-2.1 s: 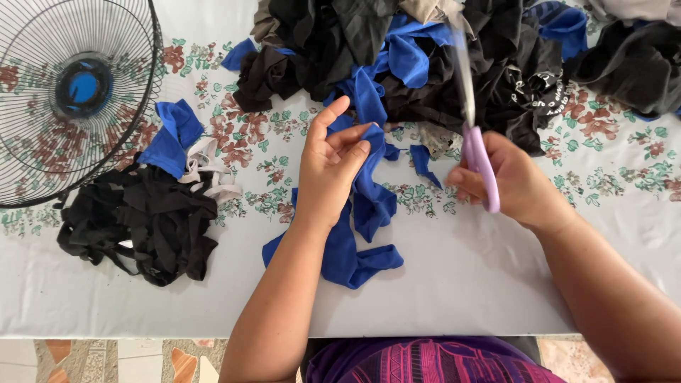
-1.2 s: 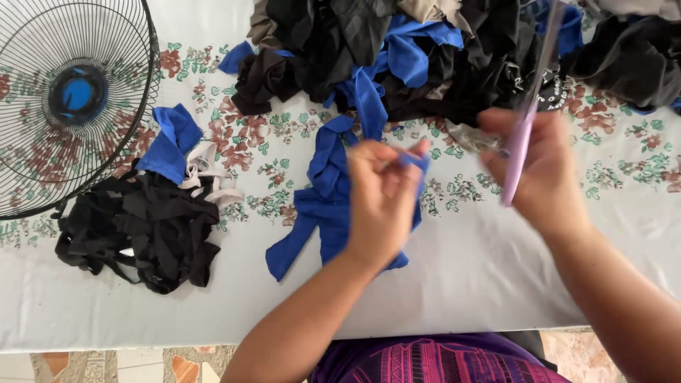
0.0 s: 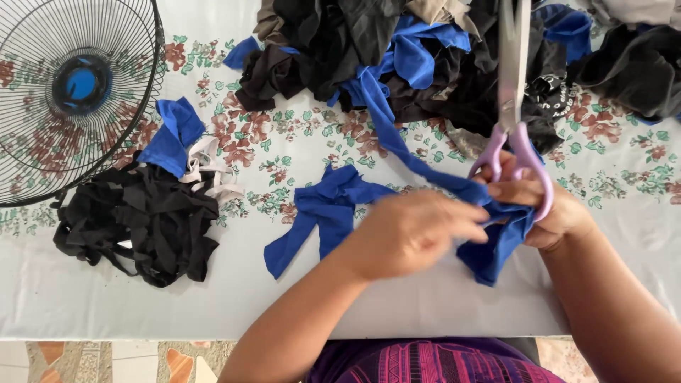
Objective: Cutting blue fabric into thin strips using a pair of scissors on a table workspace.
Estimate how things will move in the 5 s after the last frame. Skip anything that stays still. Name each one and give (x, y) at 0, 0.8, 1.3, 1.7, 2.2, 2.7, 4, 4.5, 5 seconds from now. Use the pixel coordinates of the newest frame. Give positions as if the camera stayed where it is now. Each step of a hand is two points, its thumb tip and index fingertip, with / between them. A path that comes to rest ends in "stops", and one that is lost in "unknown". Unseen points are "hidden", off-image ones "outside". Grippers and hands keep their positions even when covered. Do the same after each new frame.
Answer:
lilac-handled scissors: (510, 117) (439, 160) (559, 145) (444, 155) (515, 134) (506, 128) (409, 193) (414, 189) (414, 188)
long blue fabric strip: (468, 191) (426, 203) (439, 186) (391, 181) (422, 186) (432, 170) (370, 180) (370, 181) (377, 182)
left hand: (448, 233)/(474, 235) (481, 307)/(496, 301) (390, 146)/(418, 149) (360, 134)/(364, 101) (391, 146)/(422, 146) (435, 175)/(432, 178) (352, 138)/(335, 94) (361, 137)/(339, 94) (363, 136)/(341, 93)
right hand: (492, 192)/(481, 172) (438, 212)/(441, 193) (527, 234)/(523, 212) (446, 198)/(456, 181) (456, 185)/(461, 177) (461, 180)/(474, 147) (418, 238)/(414, 223) (418, 232)/(430, 224) (416, 230)/(431, 218)

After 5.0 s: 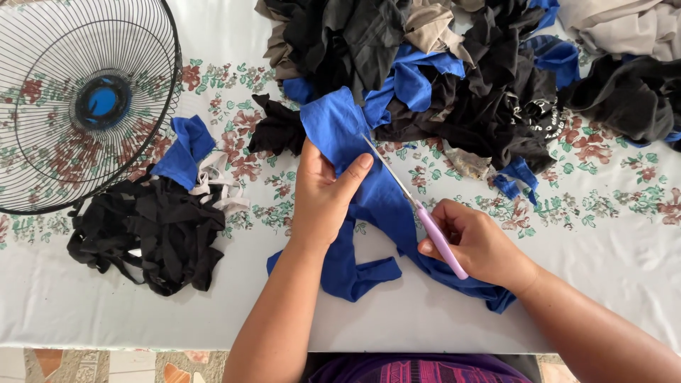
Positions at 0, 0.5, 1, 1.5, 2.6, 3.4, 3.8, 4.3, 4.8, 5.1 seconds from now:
long blue fabric strip: (381, 199) (381, 201) (388, 205) (385, 199) (391, 209) (381, 200) (386, 203) stops
left hand: (368, 156)/(348, 116) (370, 158)/(342, 115) (391, 168)/(371, 129) (382, 162)/(357, 118) (331, 135)/(399, 138) (360, 158)/(323, 101) (377, 170)/(342, 102) (367, 163)/(323, 94) (375, 177)/(332, 103) (362, 155)/(329, 102)
right hand: (418, 246)/(432, 235) (415, 249)/(441, 243) (413, 251)/(439, 246) (412, 244)/(428, 244) (417, 256)/(432, 254) (412, 256)/(433, 253) (414, 256)/(435, 252) (411, 256)/(434, 251) (416, 251)/(445, 247) (416, 249)/(446, 247)

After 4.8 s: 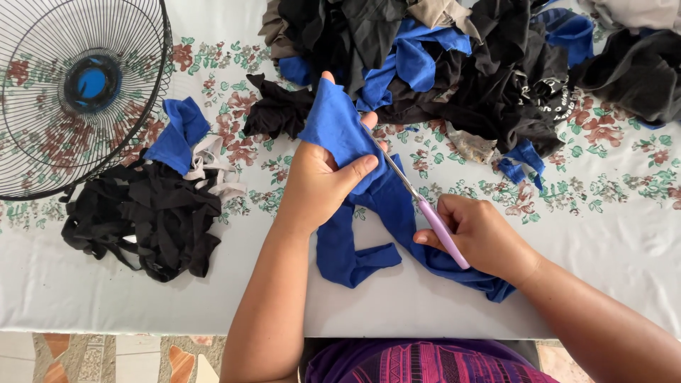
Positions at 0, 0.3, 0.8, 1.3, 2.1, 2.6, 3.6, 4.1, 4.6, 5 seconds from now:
lilac-handled scissors: (417, 197) (416, 196) (418, 195) (420, 193) (419, 192) (419, 189) (538, 134) (540, 127) (525, 143) (454, 147)
long blue fabric strip: (387, 191) (385, 190) (386, 191) (389, 191) (388, 191) (389, 190) (433, 204) (441, 246) (437, 230) (399, 207)
left hand: (374, 160)/(330, 82) (361, 137)/(326, 80) (375, 149)/(345, 86) (386, 162)/(358, 91) (384, 157)/(363, 104) (381, 146)/(368, 118) (439, 181)/(428, 171) (440, 198)/(468, 170) (453, 203)/(451, 190) (376, 141)/(377, 137)
right hand: (417, 237)/(447, 233) (417, 234)/(448, 233) (417, 237)/(447, 233) (418, 236)/(446, 231) (418, 232)/(445, 232) (417, 232)/(440, 228) (465, 194)/(471, 173) (481, 187)/(473, 170) (467, 199)/(488, 183) (448, 205)/(435, 191)

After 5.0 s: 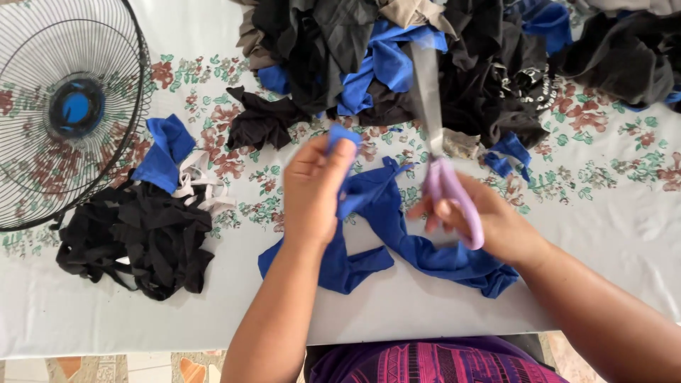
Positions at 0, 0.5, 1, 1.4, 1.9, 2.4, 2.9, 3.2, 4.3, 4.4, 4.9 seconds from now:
lilac-handled scissors: (437, 149) (395, 196) (401, 200) (400, 202) (407, 199) (414, 200) (416, 199) (460, 134) (635, 148) (655, 149) (656, 88)
long blue fabric strip: (386, 213) (370, 203) (375, 202) (373, 204) (376, 208) (379, 212) (380, 213) (384, 221) (396, 230) (399, 231) (422, 193)
left hand: (358, 149)/(359, 145) (330, 139)/(333, 128) (353, 144)/(356, 143) (332, 140)/(341, 137) (354, 149)/(360, 150) (369, 164)/(373, 166) (361, 159)/(366, 165) (357, 154)/(364, 147) (367, 150)/(372, 146) (380, 160)/(384, 155) (409, 222)/(413, 201)
right hand: (435, 208)/(423, 193) (422, 261)/(405, 231) (405, 246)/(413, 237) (406, 241)/(416, 239) (411, 239)/(424, 238) (418, 240)/(425, 234) (423, 236)/(434, 234) (443, 186)/(450, 173) unknown

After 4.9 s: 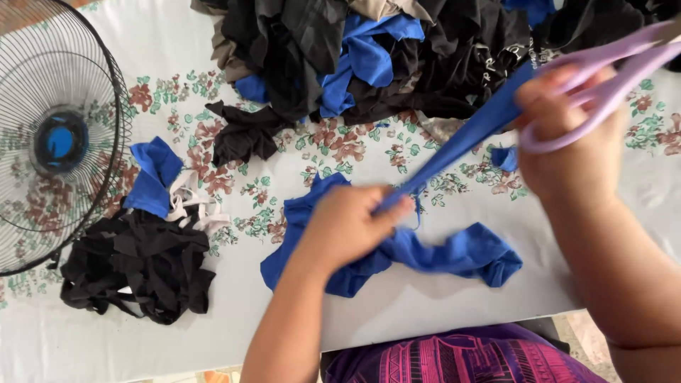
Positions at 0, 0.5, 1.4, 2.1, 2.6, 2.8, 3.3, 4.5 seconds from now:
lilac-handled scissors: (644, 51) (619, 78) (583, 74) (654, 42) (515, 89) (506, 103) (500, 109) (398, 166)
long blue fabric strip: (415, 186) (312, 130) (372, 184) (346, 151) (326, 155) (320, 166) (322, 166) (383, 206)
left hand: (406, 217)/(407, 195) (195, 152)/(197, 148) (379, 205)/(377, 185) (293, 179)/(290, 130) (418, 170)/(398, 128) (423, 186)/(416, 168) (414, 184)/(400, 171) (359, 168)/(294, 125)
right hand: (508, 109)/(525, 101) (608, 58)/(605, 64) (486, 150)/(498, 132) (550, 75)/(572, 67) (457, 161)/(466, 138) (443, 183)/(454, 160) (436, 181)/(448, 156) (415, 211)/(433, 169)

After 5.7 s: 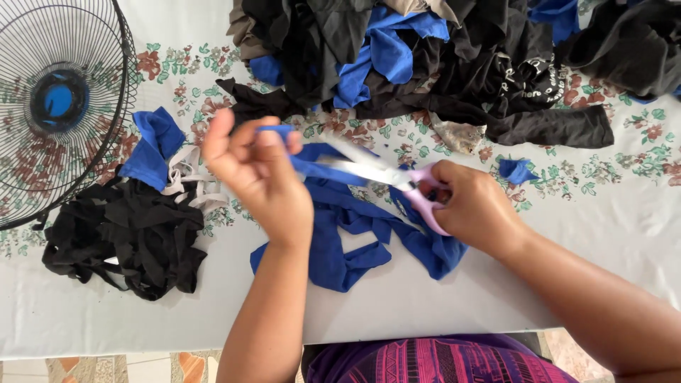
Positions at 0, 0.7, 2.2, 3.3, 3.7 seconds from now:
lilac-handled scissors: (396, 178) (398, 166) (605, 89) (472, 131) (503, 96)
long blue fabric strip: (335, 176) (337, 190) (455, 141) (538, 138) (538, 138)
branched blue fabric piece: (328, 236) (328, 236) (328, 230) (295, 117) (323, 168)
left hand: (272, 134)/(231, 117) (213, 139)/(189, 140) (323, 185)/(315, 183) (307, 137)/(281, 137) (440, 208)/(432, 180)
right hand: (418, 200)/(427, 179) (418, 195)/(425, 163) (514, 129)/(531, 124) (435, 211)/(448, 195) (464, 183)/(468, 165)

